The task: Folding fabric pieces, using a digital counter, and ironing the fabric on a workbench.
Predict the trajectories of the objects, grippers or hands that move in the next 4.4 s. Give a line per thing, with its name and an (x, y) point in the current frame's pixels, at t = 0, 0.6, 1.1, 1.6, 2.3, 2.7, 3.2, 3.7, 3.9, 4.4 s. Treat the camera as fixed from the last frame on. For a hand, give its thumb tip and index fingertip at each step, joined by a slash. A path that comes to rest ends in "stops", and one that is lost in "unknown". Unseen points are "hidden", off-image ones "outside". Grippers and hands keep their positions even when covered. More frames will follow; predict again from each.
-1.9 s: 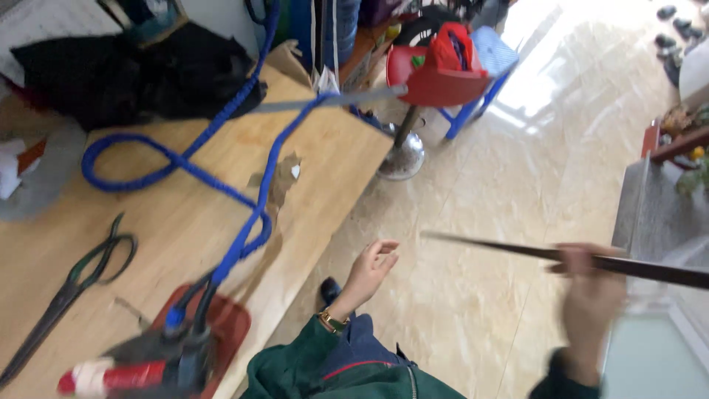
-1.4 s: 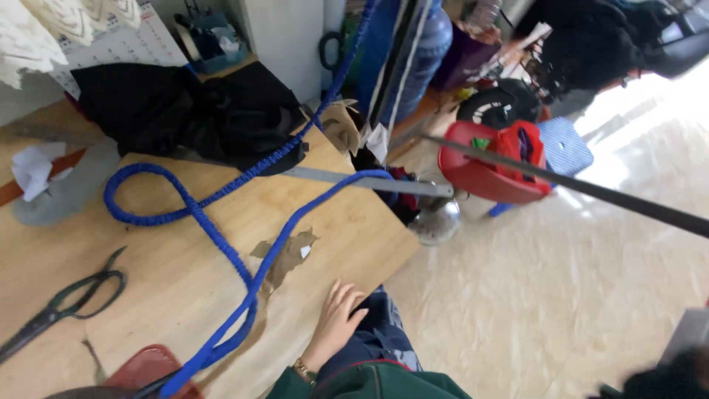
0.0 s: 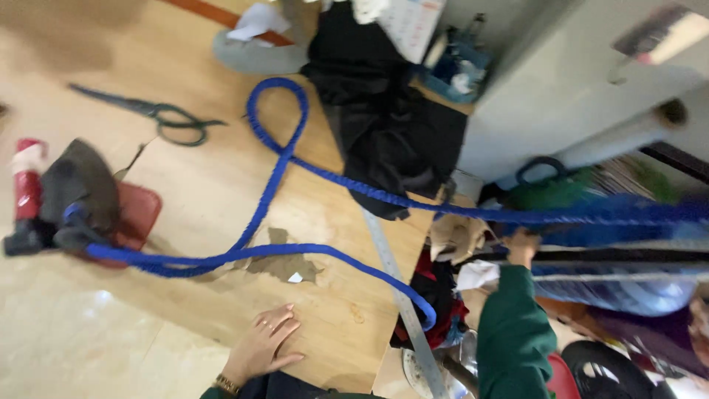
left hand: (305, 358)/(299, 324) (303, 362)/(296, 327) (303, 354)/(299, 318) outside outside outside outside outside outside outside
right hand: (507, 250)/(510, 238) (539, 190)/(556, 187) (484, 218)/(493, 228) unknown

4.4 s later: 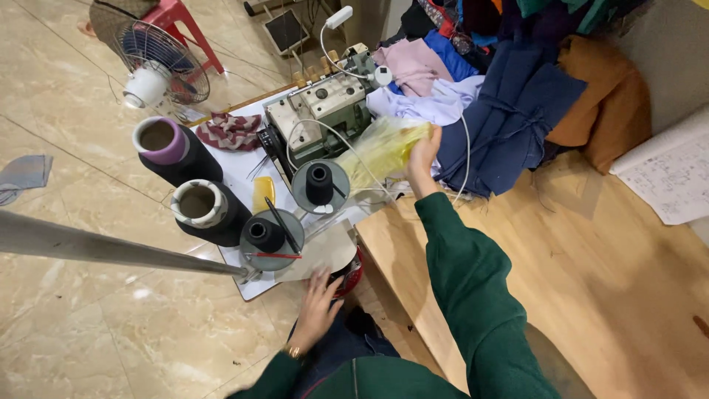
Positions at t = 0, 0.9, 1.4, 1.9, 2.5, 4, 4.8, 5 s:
yellow plastic bag: (384, 152) (384, 191) (393, 176) (465, 160) (539, 259) (484, 272) (470, 163) (453, 180)
large white fabric bundle: hidden (366, 174) (392, 144) (489, 138) (563, 233) (557, 277) outside (642, 334)
brown pressing pad: (554, 364) (554, 364) (554, 364) (554, 364) outside outside stops
left hand: (341, 300)/(341, 276) (341, 247)/(335, 224) (339, 245)/(332, 220) (390, 258)/(378, 230) (487, 303)/(491, 268) (519, 271)/(551, 277) (519, 133)/(525, 122) (533, 191)/(563, 131)
right hand: (422, 127)/(423, 125) (378, 184)/(365, 162) (427, 159)/(435, 141) (493, 182)/(501, 179) (508, 353)/(551, 334) (631, 340)/(652, 317) outside/(693, 390) outside

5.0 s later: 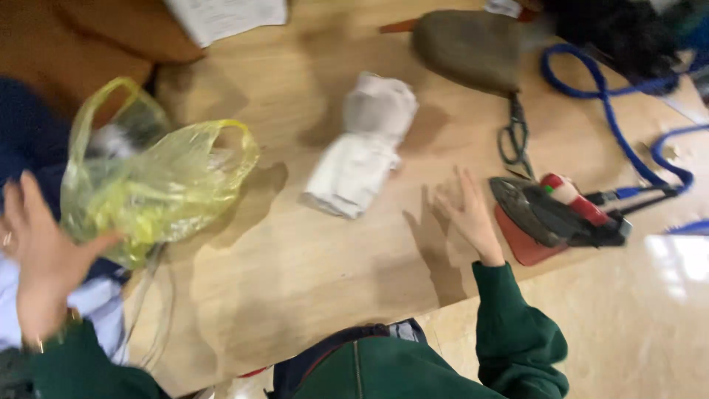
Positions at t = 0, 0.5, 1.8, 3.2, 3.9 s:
steam iron with red handle: (556, 213) (546, 212) (641, 184) stops
red iron rest mat: (530, 233) (534, 232) (594, 200) stops
large tailor scissors: (516, 127) (516, 127) (516, 127) (549, 105) (543, 115)
left hand: (122, 234)/(27, 176) (457, 245)/(452, 235) (501, 183)/(503, 170) (534, 177)/(525, 152) (408, 180)/(382, 150)
right hand: (442, 196)/(460, 166) (546, 205)/(563, 197) (547, 192)/(554, 176) (559, 145)/(561, 131) (527, 173)/(545, 146)

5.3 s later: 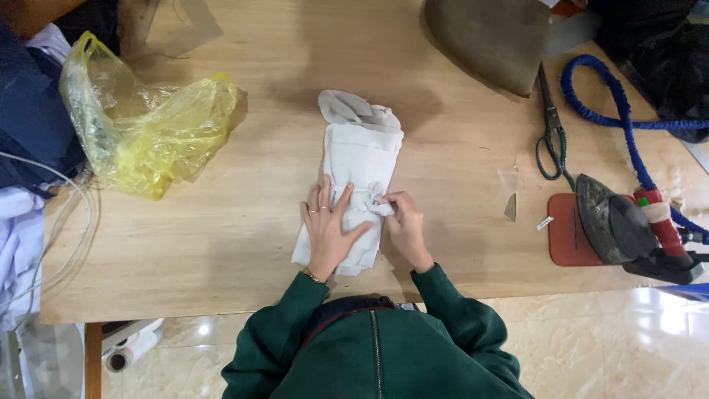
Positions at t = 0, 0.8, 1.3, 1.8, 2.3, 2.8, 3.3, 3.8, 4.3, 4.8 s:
large white fabric bundle: (352, 183) (347, 188) (358, 187) (342, 167) (320, 167) (315, 163) stops
small folded white fabric: hidden hidden hidden (403, 185) (454, 190) stops
white fabric tie strip: (379, 203) (317, 211) (388, 175) stops
left hand: (370, 217)/(349, 182) (302, 204)/(321, 213) (360, 219)/(329, 190) (313, 197)/(302, 187) (333, 206)/(316, 178) (336, 211)/(320, 181) (337, 212)/(320, 181) (338, 212)/(322, 181) (338, 210)/(322, 181) (345, 186)/(322, 164)
right hand: (380, 207)/(380, 202) (362, 228)/(377, 193) (377, 218)/(386, 191) (404, 197)/(406, 181) (459, 202)/(461, 180) (490, 182)/(503, 170) (488, 185)/(506, 168) (492, 182)/(517, 168) (498, 176)/(513, 165) (533, 161)/(565, 139)

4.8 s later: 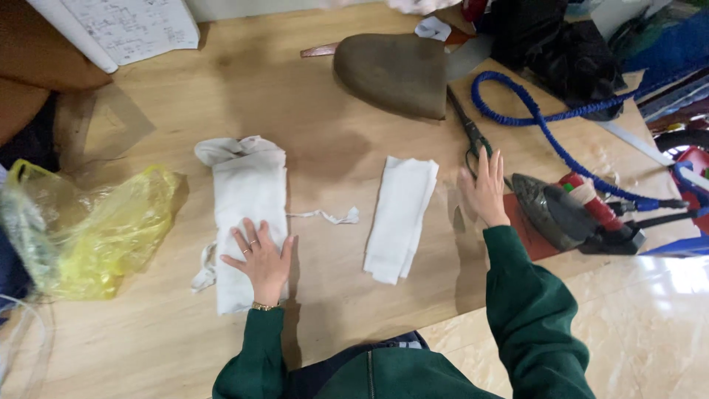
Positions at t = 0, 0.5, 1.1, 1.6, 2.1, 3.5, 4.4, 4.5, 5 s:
small folded white fabric: (400, 218) (378, 207) (347, 229) (348, 216) (318, 196) (318, 202) stops
red tape dispenser with yellow roll: hidden outside (465, 11) (458, 1) (424, 149) (382, 210) stops
left hand: (295, 237)/(269, 222) (393, 224)/(391, 198) (366, 217)/(351, 205) (367, 215)/(355, 202) (338, 204)/(326, 190) (389, 223)/(375, 199) (388, 223)/(375, 201) (387, 223)/(375, 202) (456, 236)/(452, 207)
right hand: (461, 172)/(482, 147) (476, 61)/(478, 36) (469, 12)/outside (465, 6)/outside (408, 161)/(415, 156) (393, 202)/(398, 201) (404, 215)/(407, 215) (408, 221)/(411, 222) (496, 196)/(493, 198)

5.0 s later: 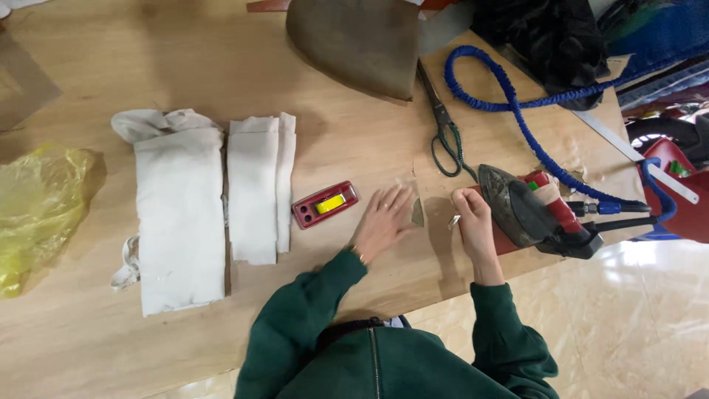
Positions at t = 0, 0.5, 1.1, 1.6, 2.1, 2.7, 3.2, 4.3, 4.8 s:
left hand: (411, 234)/(410, 202) (426, 227)/(415, 190) (426, 231)/(416, 192) (426, 231)/(416, 186) (423, 210)/(420, 178) (410, 176)/(408, 154) (413, 194)/(417, 172) (413, 205)/(413, 178) (403, 187)/(387, 163)
right hand: (455, 193)/(451, 196) (415, 173)/(416, 180) (419, 180)/(421, 185) (420, 181)/(423, 185) (424, 190)/(436, 192) (410, 203)/(423, 186) (420, 215)/(433, 199) (428, 239)/(431, 241) (417, 283)/(421, 278)

